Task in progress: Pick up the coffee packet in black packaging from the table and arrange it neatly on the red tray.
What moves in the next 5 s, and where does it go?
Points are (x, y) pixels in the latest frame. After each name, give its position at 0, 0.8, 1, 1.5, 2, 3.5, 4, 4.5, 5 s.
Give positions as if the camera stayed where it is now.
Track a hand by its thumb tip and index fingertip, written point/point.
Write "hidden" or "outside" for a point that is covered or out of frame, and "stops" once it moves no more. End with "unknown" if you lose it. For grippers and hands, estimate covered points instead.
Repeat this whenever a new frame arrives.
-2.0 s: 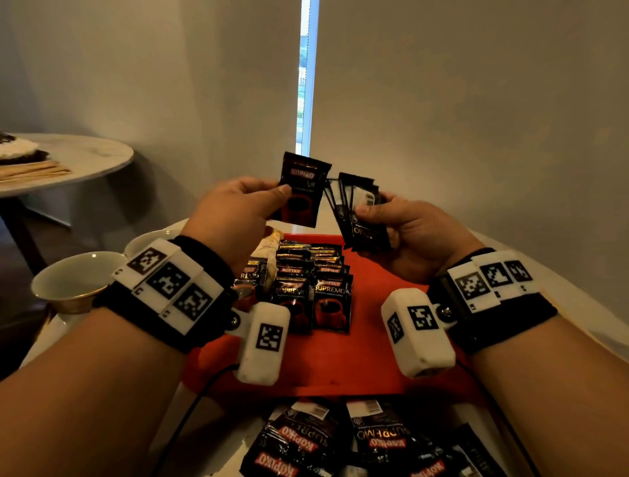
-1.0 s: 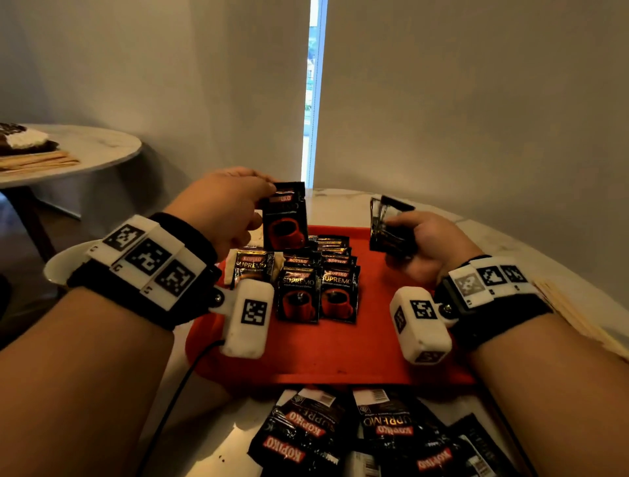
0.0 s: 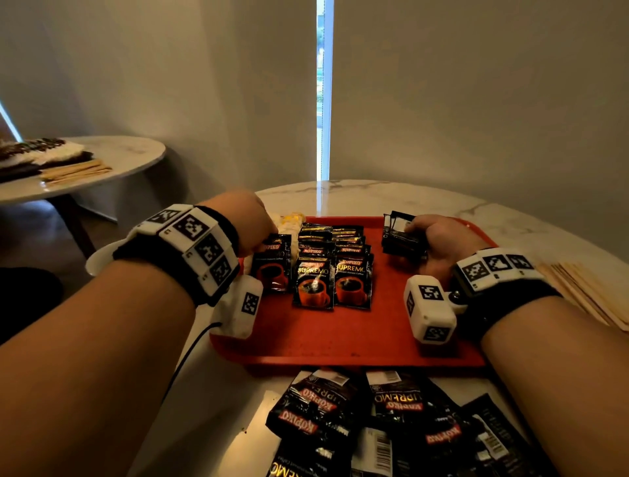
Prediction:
stack of black coffee packets: (403, 236) (403, 236) (403, 237) (383, 212) (365, 214) (350, 206) (342, 221) (395, 225) (393, 232)
black Kopiko coffee packet: hidden hidden hidden hidden hidden (305, 212) (296, 228) (271, 267) (267, 278)
left hand: (272, 229)/(273, 237) (284, 245)/(283, 252) (288, 243)/(283, 252) (357, 203)/(367, 184) (346, 200)/(355, 195) (301, 182)/(305, 177) (289, 210)/(306, 201) (268, 247)/(285, 243) (277, 248)/(275, 242)
right hand: (402, 233)/(394, 234) (403, 232)/(395, 234) (403, 232)/(395, 235) (381, 199)/(367, 198) (359, 168)/(333, 194) (341, 200)/(328, 187) (332, 218)/(319, 202) (388, 217)/(383, 217) (387, 224)/(381, 228)

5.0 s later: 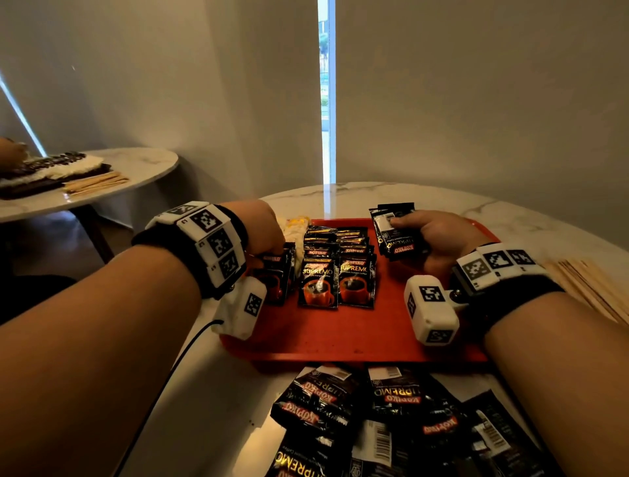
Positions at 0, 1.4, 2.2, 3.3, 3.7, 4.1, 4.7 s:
stack of black coffee packets: (396, 232) (394, 237) (389, 216) (369, 232) (379, 206) (361, 218) (344, 230)
black Kopiko coffee packet: hidden hidden hidden (350, 200) (313, 190) (321, 213) (312, 235)
left hand: (283, 250)/(281, 244) (301, 259)/(300, 272) (366, 218)/(378, 198) (336, 188)/(345, 184) (299, 166)/(298, 174) (311, 196)/(314, 189) (308, 200)/(317, 202)
right hand: (390, 225)/(384, 228) (387, 231)/(380, 234) (379, 197)/(365, 197) (365, 184)/(338, 213) (372, 195)/(364, 200) (351, 212)/(337, 202) (337, 228)/(326, 213)

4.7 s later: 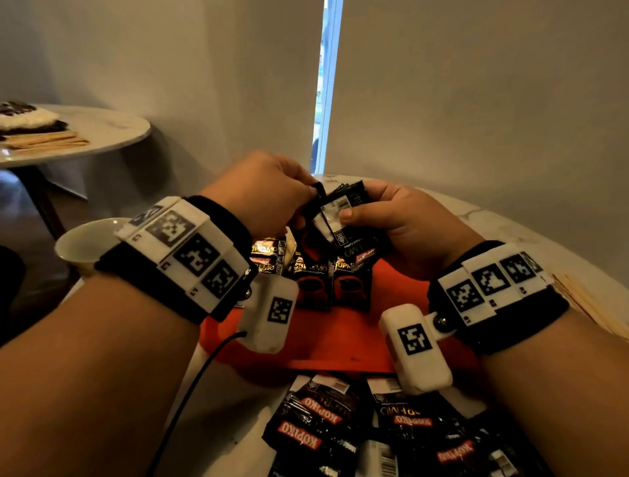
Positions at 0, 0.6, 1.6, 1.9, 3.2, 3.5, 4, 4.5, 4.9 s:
stack of black coffee packets: (348, 224) (398, 237) (398, 239) (396, 240) (396, 240) (396, 241) (395, 241) (401, 233) (384, 216)
black Kopiko coffee packet: (313, 226) (275, 247) (263, 299) (263, 300) (270, 302) (274, 297) (281, 288) (290, 278) (290, 278)
left hand: (312, 186)/(322, 191) (280, 202)/(285, 208) (296, 271)/(269, 254) (290, 264)/(272, 252) (285, 255)/(278, 262) unknown
right hand: (342, 221)/(328, 204) (394, 225)/(389, 217) (391, 229)/(386, 234) (390, 228)/(386, 234) (391, 230)/(386, 235) (391, 229)/(385, 235) (391, 231)/(385, 235) (396, 223)/(389, 224) (372, 195)/(354, 199)

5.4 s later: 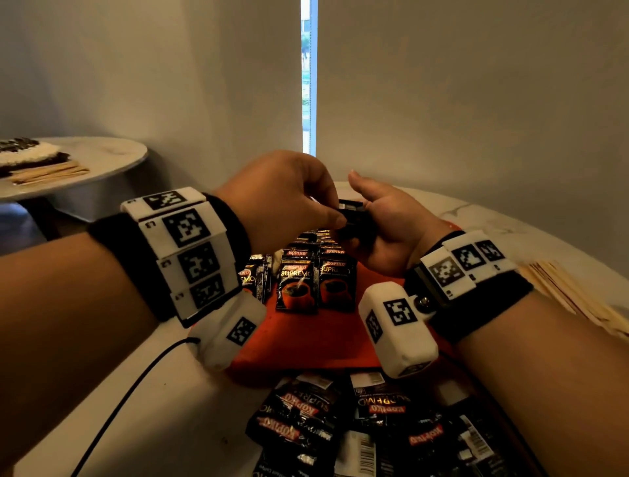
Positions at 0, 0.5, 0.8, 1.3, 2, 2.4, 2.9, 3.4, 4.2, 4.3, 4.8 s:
stack of black coffee packets: (354, 222) (351, 226) (382, 229) (379, 241) (377, 241) (376, 240) (358, 224) (350, 232) (372, 244) stops
black Kopiko coffee packet: hidden (276, 184) (240, 269) (230, 310) (229, 307) (238, 306) (238, 306) (238, 306) (238, 306) (238, 306) hidden
black Kopiko coffee packet: hidden hidden hidden hidden hidden hidden hidden hidden (256, 257) (247, 281) (235, 306)
left hand: (348, 217)/(340, 208) (278, 159)/(278, 150) (255, 233)/(256, 225) (242, 270)/(245, 267) (232, 259)/(230, 256) (257, 233)/(260, 228) (349, 232)/(362, 202) (337, 223)/(343, 219) (260, 227)/(262, 224) (250, 253)/(254, 249) (235, 268)/(242, 261)
right hand: (343, 173)/(326, 206) (344, 205)/(341, 217) (375, 215)/(370, 219) (370, 230)/(365, 233) (368, 229)/(361, 234) (366, 229)/(363, 233) (348, 213)/(339, 218) (335, 207)/(324, 215) (368, 235)/(362, 238) stops

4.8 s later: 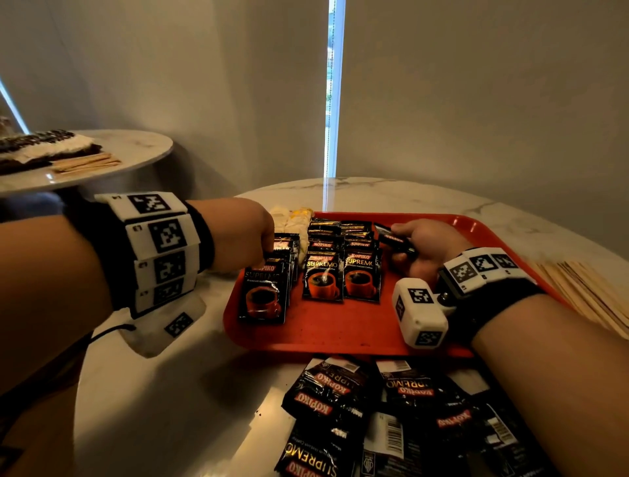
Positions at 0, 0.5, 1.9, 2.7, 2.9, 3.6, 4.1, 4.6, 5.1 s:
black Kopiko coffee packet: hidden hidden (347, 207) (326, 253) (331, 271) (323, 285) stops
left hand: (265, 256)/(271, 250) (261, 258)/(264, 254) (321, 218)/(339, 192) (302, 222)/(294, 241) (298, 231)/(291, 251) (302, 233)/(292, 251) (298, 227)/(293, 246) (289, 194)/(285, 199) (287, 189)/(278, 198)
right hand: (391, 231)/(384, 236) (391, 231)/(383, 237) (371, 208)/(330, 199) (339, 233)/(338, 230) (337, 251)/(334, 242) (332, 257)/(330, 255) (332, 235)/(337, 237) (345, 177)/(343, 187) (362, 212)/(345, 215)

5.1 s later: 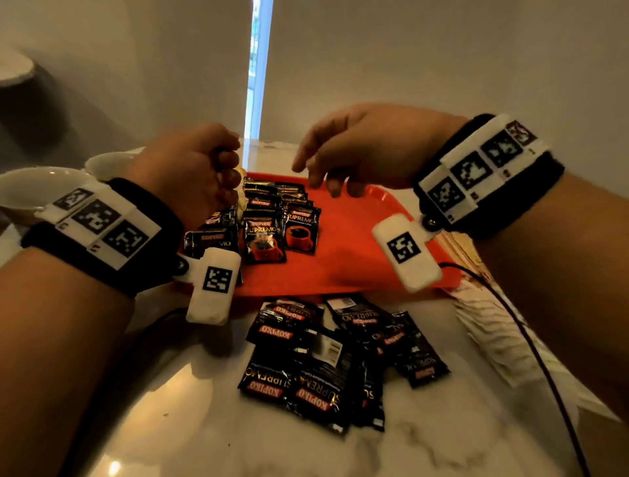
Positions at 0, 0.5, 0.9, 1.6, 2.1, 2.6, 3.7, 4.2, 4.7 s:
bunch of black coffee packets: (366, 320) (384, 341) (381, 314) (299, 192) (260, 180) (264, 179) (224, 169) (264, 197) (284, 201)
black Kopiko coffee packet: (415, 356) (415, 356) (415, 356) (415, 356) (422, 360) (386, 245) hidden hidden hidden
pair of black coffee packets: (284, 323) (284, 323) (284, 323) (284, 323) (284, 323) (284, 323) (300, 300) (357, 146) (313, 199)
left hand: (236, 139)/(228, 147) (272, 156)/(260, 161) (278, 162)/(269, 169) (314, 146)/(348, 164) (288, 140)/(285, 157) (283, 129)/(307, 146) (247, 132)/(250, 142) (292, 135)/(299, 158) (309, 142)/(340, 185)
right hand: (314, 169)/(299, 170) (403, 390)/(336, 310) (390, 316)/(359, 307) (308, 218)/(304, 170) (415, 366)/(377, 328) (389, 226)/(372, 227) (292, 315)/(266, 300) (356, 140)/(366, 113) (272, 251)/(306, 172)

